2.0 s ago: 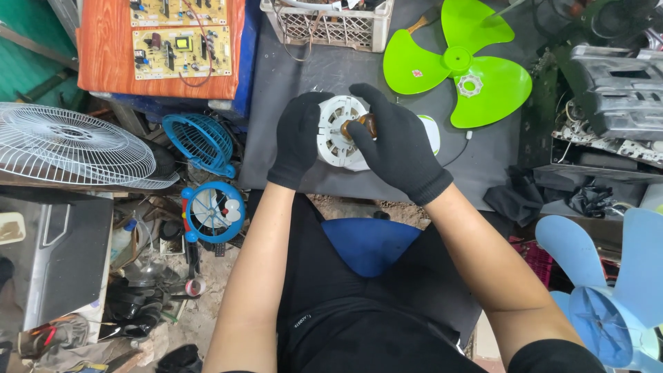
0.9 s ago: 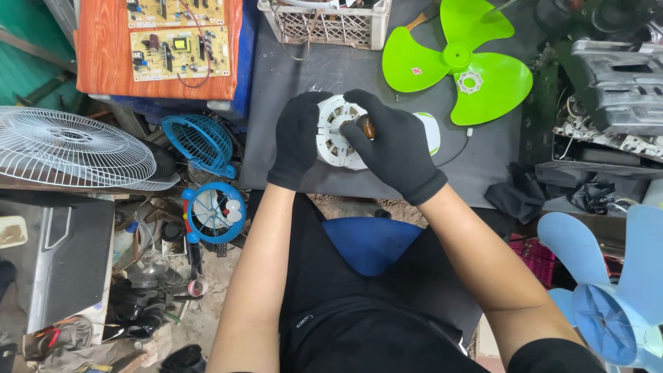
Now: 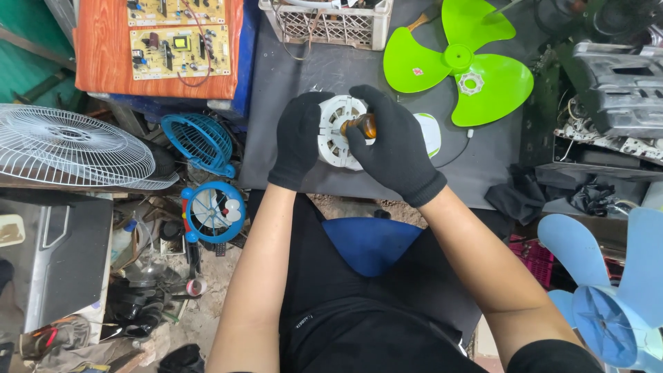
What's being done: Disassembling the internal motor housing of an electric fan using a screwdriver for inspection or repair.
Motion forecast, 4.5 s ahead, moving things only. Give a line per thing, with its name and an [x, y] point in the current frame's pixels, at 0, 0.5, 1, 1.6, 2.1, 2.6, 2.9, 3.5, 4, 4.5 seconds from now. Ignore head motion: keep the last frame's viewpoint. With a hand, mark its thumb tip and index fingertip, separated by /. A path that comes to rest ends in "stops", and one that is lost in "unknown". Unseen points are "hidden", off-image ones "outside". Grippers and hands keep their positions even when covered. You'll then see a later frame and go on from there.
right hand: [348, 124]/[357, 86] [351, 121]/[353, 81] [348, 122]/[354, 76] [353, 124]/[359, 76] [352, 124]/[362, 67] [351, 127]/[350, 71] [354, 121]/[355, 71] [351, 123]/[359, 72] [348, 126]/[354, 80] [348, 126]/[351, 80]

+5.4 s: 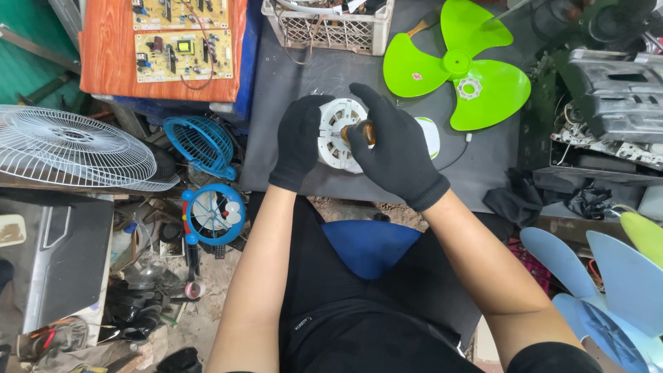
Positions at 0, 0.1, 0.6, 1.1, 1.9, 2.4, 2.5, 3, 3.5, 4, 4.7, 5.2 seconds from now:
right hand: [348, 124]/[354, 78] [343, 126]/[355, 79] [344, 126]/[347, 87] [345, 128]/[341, 90] [344, 137]/[351, 88] [348, 131]/[353, 82] [347, 129]/[353, 84] [347, 129]/[347, 98] [352, 124]/[345, 95] [356, 124]/[347, 97] [353, 125]/[357, 95] [350, 126]/[357, 95]

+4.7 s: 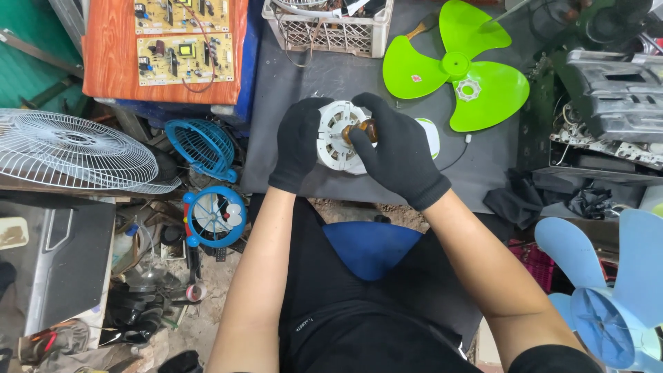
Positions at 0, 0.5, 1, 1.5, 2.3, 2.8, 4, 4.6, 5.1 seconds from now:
right hand: [352, 126]/[356, 96] [349, 126]/[356, 96] [352, 126]/[355, 101] [355, 124]/[356, 94] [345, 129]/[356, 85] [349, 128]/[363, 78] [347, 132]/[359, 82] [350, 130]/[359, 79] [346, 128]/[365, 80]

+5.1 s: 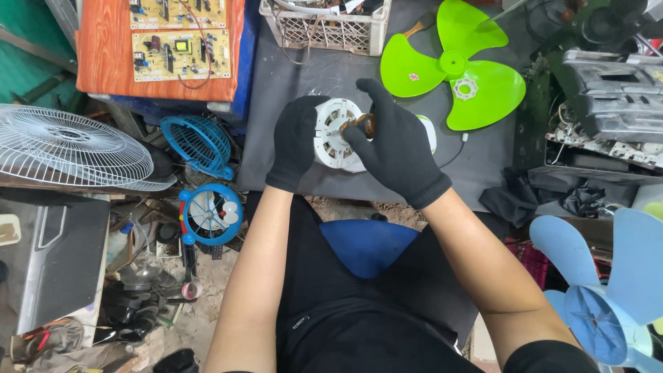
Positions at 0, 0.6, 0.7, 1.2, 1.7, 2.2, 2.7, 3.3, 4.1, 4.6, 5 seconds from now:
left hand: [320, 108]/[326, 103] [316, 105]/[326, 101] [319, 105]/[325, 102] [323, 106]/[325, 102] [325, 109]/[328, 102] [315, 103]/[329, 99] [305, 111]/[313, 101] [340, 136]/[326, 103] [342, 135]/[327, 102] [339, 133]/[331, 103] [337, 131]/[336, 117]
right hand: [344, 126]/[363, 77] [355, 128]/[360, 86] [351, 131]/[362, 82] [344, 129]/[360, 74] [346, 125]/[365, 77] [351, 118]/[360, 78] [367, 110]/[364, 83] [359, 125]/[365, 89] [354, 135]/[372, 90] [365, 128]/[377, 94] [366, 137]/[371, 87]

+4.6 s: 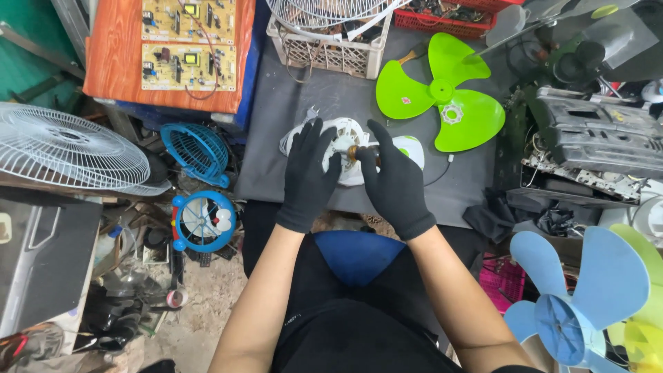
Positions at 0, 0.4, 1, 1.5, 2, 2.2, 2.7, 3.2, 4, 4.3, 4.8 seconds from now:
left hand: [338, 152]/[332, 125] [337, 150]/[336, 138] [337, 151]/[338, 138] [337, 153]/[337, 140] [337, 152]/[336, 140] [336, 153]/[337, 140] [337, 151]/[336, 138] [335, 150]/[335, 139] [336, 153]/[339, 141] stops
right hand: [363, 150]/[374, 121] [363, 158]/[370, 116] [361, 160]/[377, 120] [365, 160]/[379, 120] [357, 155]/[383, 119] [358, 157]/[381, 120] [360, 153]/[379, 117] [361, 155]/[375, 122] [358, 155]/[379, 118] [355, 160]/[377, 120] [362, 163]/[381, 126]

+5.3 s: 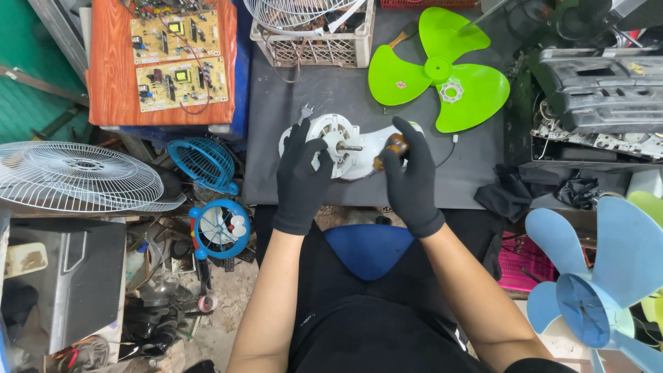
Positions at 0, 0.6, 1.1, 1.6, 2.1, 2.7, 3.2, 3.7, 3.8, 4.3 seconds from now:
amber-handled screwdriver: [390, 152] [457, 158] [439, 156] [433, 156] [422, 157] stops
left hand: [324, 148]/[326, 143] [321, 146]/[326, 140] [329, 152]/[318, 125] [327, 155]/[314, 123] stops
right hand: [389, 148]/[400, 116] [458, 156]/[474, 153] [439, 160]/[460, 150] [409, 142]/[421, 126] [321, 152]/[315, 142] [322, 148]/[317, 146] [315, 151]/[318, 146] [320, 149]/[322, 144] stops

